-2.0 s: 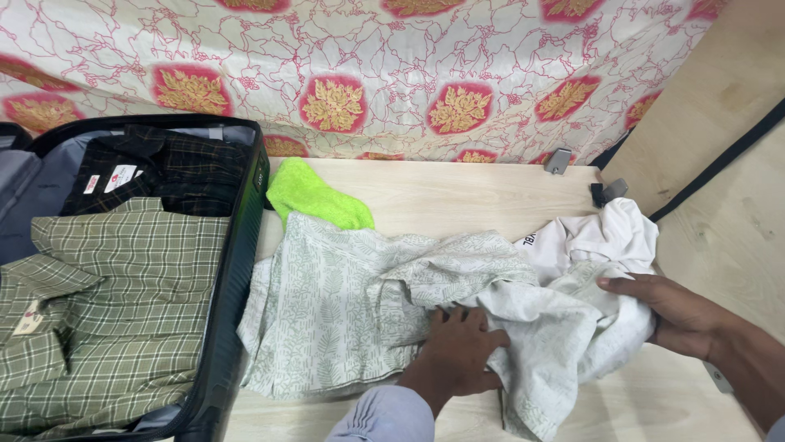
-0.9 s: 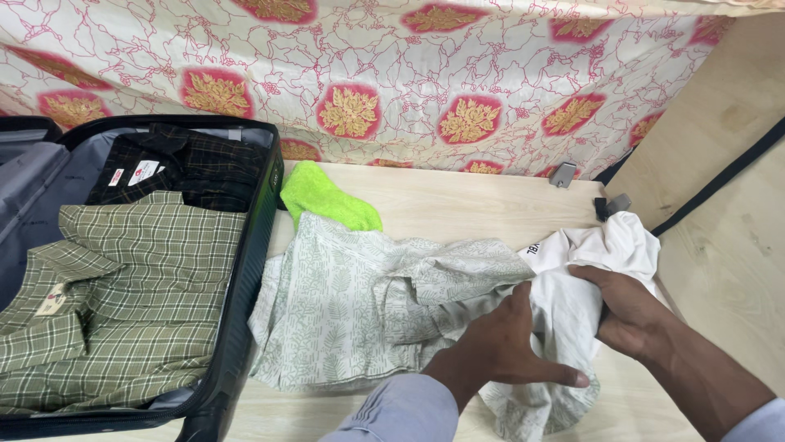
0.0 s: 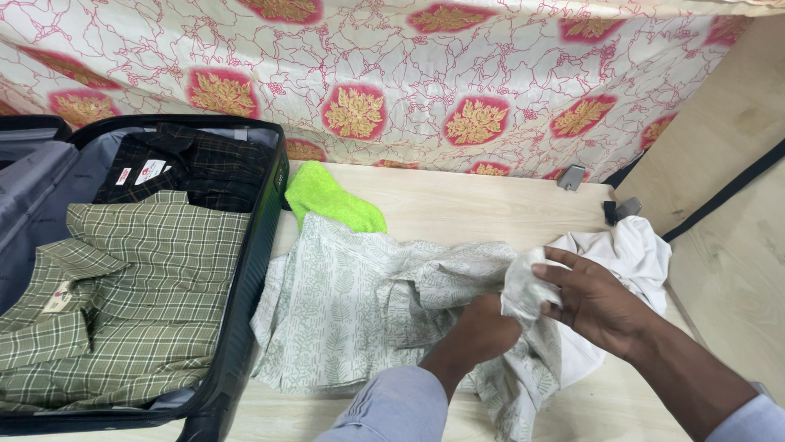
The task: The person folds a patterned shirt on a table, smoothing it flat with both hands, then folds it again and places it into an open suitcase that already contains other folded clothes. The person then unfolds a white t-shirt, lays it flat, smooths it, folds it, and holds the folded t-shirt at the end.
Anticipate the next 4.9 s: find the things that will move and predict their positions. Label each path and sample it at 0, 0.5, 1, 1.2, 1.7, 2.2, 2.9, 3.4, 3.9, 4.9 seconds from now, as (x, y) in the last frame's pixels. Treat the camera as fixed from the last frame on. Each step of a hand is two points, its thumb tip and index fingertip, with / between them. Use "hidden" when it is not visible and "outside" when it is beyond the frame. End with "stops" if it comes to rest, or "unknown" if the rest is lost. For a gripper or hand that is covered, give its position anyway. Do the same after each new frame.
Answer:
pale green patterned shirt: (407, 313) (404, 312) (407, 306) (405, 311) (405, 310) (406, 314) (399, 311) (401, 316) (404, 314) (427, 306)
left hand: (521, 327)/(524, 310) (504, 320)/(503, 302) (474, 307)/(471, 306) (477, 327)/(462, 321) (466, 409)/(463, 384) (469, 334)/(483, 334) (469, 319)/(480, 292) (456, 288)/(449, 263) (470, 372)/(459, 368) (455, 215)/(469, 227)
right hand: (543, 267)/(535, 252) (520, 269)/(505, 257) (520, 311)/(524, 290) (514, 323)/(515, 293) (514, 327)/(518, 293) (516, 327)/(522, 291) (524, 335)/(525, 294) (510, 291)/(513, 288) (471, 353)/(472, 323) (602, 304)/(575, 292)

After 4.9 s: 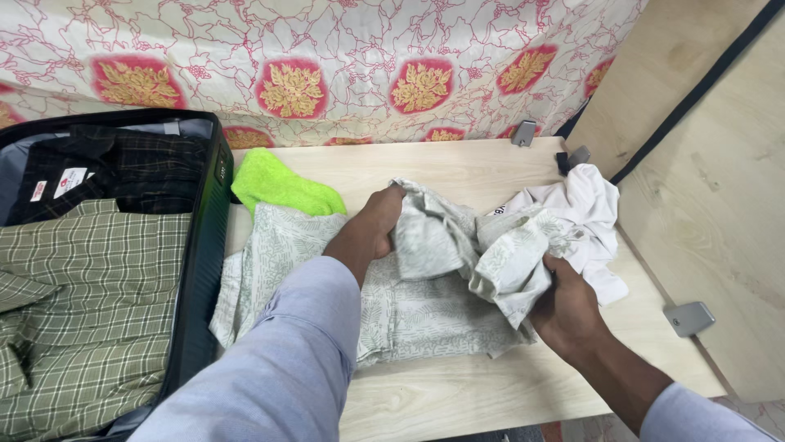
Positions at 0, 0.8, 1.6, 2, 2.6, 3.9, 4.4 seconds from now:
pale green patterned shirt: (386, 282) (451, 275) (438, 275) (442, 273) (441, 275) (439, 272) (439, 279)
left hand: (405, 187)/(422, 197) (427, 265)/(425, 235) (388, 300)/(389, 255) (386, 298)/(390, 256) (386, 297)/(390, 256) (400, 270)/(398, 247) (398, 239)/(392, 240)
right hand: (551, 258)/(527, 249) (713, 270)/(653, 262) (586, 246)/(593, 226) (646, 220)/(641, 212) (598, 230)/(610, 226) (582, 265)/(574, 247) (542, 255)/(526, 274)

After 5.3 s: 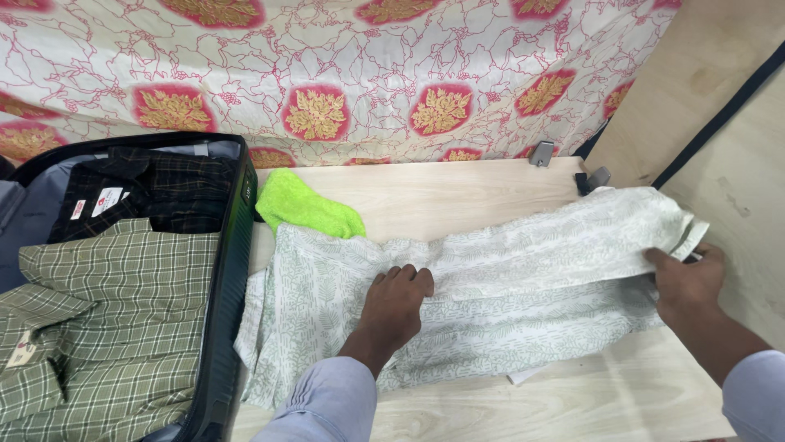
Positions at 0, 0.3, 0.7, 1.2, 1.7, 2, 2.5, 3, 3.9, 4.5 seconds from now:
left hand: (410, 298)/(429, 291) (416, 303)/(422, 284) (372, 304)/(367, 250) (365, 310)/(325, 257) (367, 335)/(357, 303) (385, 364)/(393, 328) (390, 334)/(381, 359) (405, 307)/(410, 329) (401, 311)/(407, 334) (403, 312)/(407, 335)
right hand: (647, 250)/(682, 241) (642, 257)/(672, 211) (535, 267)/(538, 229) (574, 271)/(601, 222) (623, 265)/(664, 259) (634, 273)/(654, 275) (640, 266)/(653, 258) (685, 249)/(699, 205) (653, 316)/(676, 329) (690, 279)/(732, 279)

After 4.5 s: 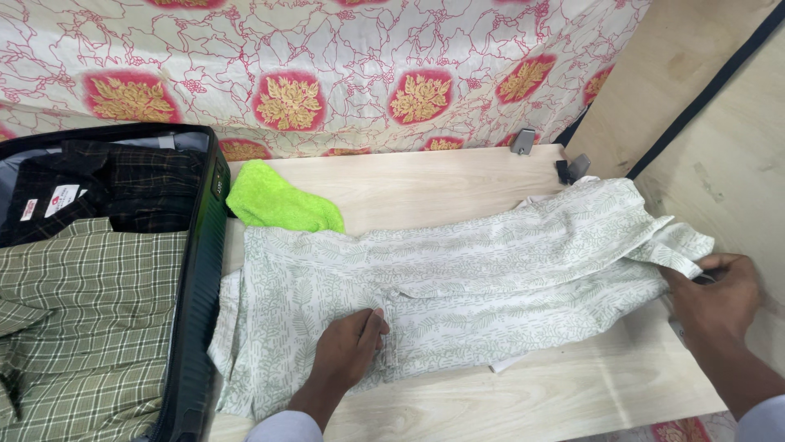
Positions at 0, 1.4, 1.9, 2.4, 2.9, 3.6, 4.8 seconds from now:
right hand: (665, 267)/(704, 267) (703, 253)/(692, 251) (679, 305)/(677, 322) (688, 261)/(683, 268) (691, 261)/(684, 239) (722, 246)/(718, 266) (631, 299)/(640, 262)

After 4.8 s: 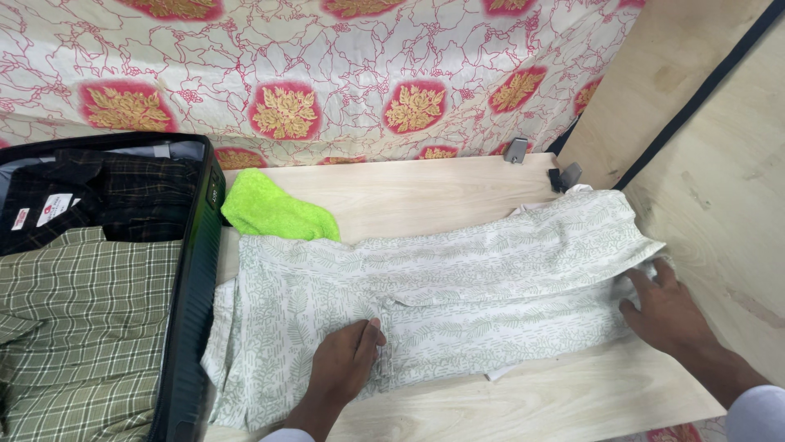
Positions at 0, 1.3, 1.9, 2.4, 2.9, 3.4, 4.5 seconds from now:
pale green patterned shirt: (439, 303) (444, 304) (453, 304) (376, 318) stops
left hand: (375, 320)/(381, 344) (375, 325)/(380, 347) (376, 306)/(389, 319) (403, 245)/(414, 252) (387, 282)/(360, 262) (440, 283)/(435, 276) (437, 290)/(445, 291)
right hand: (623, 303)/(630, 267) (644, 279)/(631, 276) (680, 259)/(644, 213) (462, 301)/(445, 289) (474, 364)/(442, 316) (464, 380)/(437, 344) (434, 350)/(441, 308)

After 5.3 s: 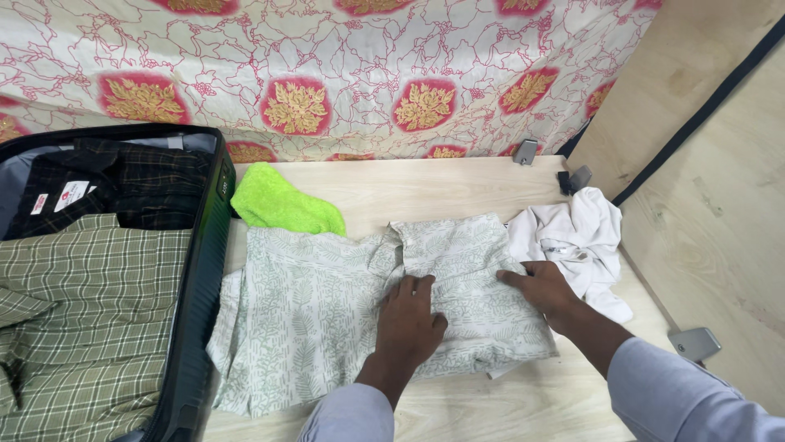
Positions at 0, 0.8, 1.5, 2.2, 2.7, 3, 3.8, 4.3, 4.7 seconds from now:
pale green patterned shirt: (383, 309) (425, 294) (368, 307) (354, 306) (362, 301) (368, 226) (401, 317) (399, 324) (403, 313)
neon green towel: (283, 204) (283, 204) (283, 204) (283, 204) (283, 204) (265, 200) (316, 201) stops
left hand: (440, 316)/(431, 278) (442, 258)/(442, 254) (353, 273)/(354, 264) (301, 292)/(304, 272) (366, 258)/(346, 256) (266, 199)/(342, 189) (336, 294)/(305, 283) (309, 299)/(311, 304) (321, 257)/(319, 260)
right hand: (496, 274)/(499, 280) (504, 222)/(486, 209) (442, 253)/(433, 257) (407, 297)/(411, 297) (402, 291)/(394, 278) (447, 266)/(387, 243) (461, 290)/(474, 271) (459, 301)/(457, 298) (453, 268)/(453, 273)

